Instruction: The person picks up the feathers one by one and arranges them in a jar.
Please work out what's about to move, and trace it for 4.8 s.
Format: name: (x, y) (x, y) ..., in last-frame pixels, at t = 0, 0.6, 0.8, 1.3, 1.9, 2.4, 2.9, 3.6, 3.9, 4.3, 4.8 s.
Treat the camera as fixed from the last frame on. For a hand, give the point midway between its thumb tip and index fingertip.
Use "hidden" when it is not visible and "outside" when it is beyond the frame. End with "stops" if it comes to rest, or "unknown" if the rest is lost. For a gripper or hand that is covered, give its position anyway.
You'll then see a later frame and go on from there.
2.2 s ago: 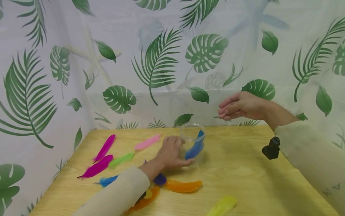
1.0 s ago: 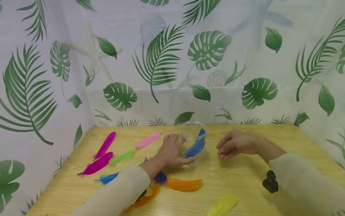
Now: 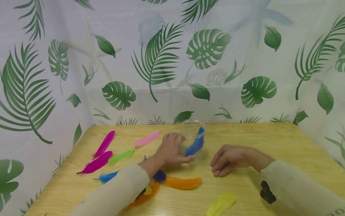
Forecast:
orange feather: (183, 183) (183, 183) (183, 183) (184, 184) (190, 177) (196, 170) (196, 156) (201, 132) (207, 124) (207, 124) (195, 146)
right hand: (216, 162) (205, 170) (202, 172) (204, 171) (208, 160) (211, 154) (214, 141) (220, 122) (224, 116) (222, 116) (221, 115)

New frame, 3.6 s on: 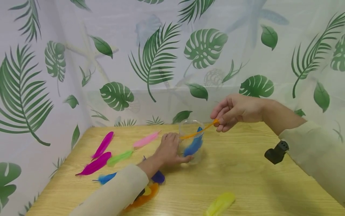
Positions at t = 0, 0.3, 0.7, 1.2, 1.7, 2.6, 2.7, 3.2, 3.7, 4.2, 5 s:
orange feather: (199, 132) (205, 123) (206, 123) (194, 146) stops
right hand: (218, 121) (222, 115) (220, 115) (219, 115) (218, 128) (222, 148) (222, 151) (223, 166) (226, 178) (227, 185) (224, 178)

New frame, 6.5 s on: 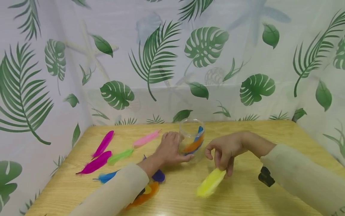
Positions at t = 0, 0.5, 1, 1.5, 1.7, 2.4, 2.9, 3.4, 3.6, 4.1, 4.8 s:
yellow feather: (211, 182) (210, 155) (209, 122) (207, 121) (207, 121) (191, 141) stops
right hand: (219, 160) (223, 137) (225, 114) (221, 110) (221, 109) (218, 107) (217, 116) (216, 127) (215, 130) (213, 134) (206, 140)

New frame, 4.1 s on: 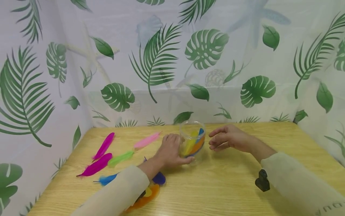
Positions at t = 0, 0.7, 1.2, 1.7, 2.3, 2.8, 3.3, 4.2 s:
left hand: (192, 146) (192, 147) (192, 148) (191, 148) (187, 145) (176, 145) (169, 163) (166, 170)
right hand: (213, 135) (206, 142) (198, 141) (195, 142) (195, 142) (197, 142) (201, 143) (204, 142)

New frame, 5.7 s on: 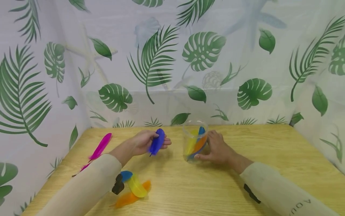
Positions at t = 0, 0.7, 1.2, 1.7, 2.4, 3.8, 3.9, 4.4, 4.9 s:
dark blue feather: (157, 142) (166, 124) (175, 109) (184, 112) (190, 143) stops
left hand: (169, 133) (175, 114) (182, 100) (191, 104) (183, 109) (150, 122) (149, 123) (142, 124) (144, 137)

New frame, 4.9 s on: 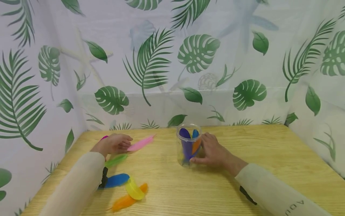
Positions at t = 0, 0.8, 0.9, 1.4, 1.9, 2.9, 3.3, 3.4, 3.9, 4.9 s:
light pink feather: (141, 144) (141, 142) (142, 141) (147, 133) (148, 134) (156, 129) (161, 117) (164, 114) (178, 119) (186, 139)
left hand: (141, 139) (143, 138) (145, 136) (148, 128) (148, 126) (155, 116) (157, 106) (159, 104) (174, 102) (174, 109)

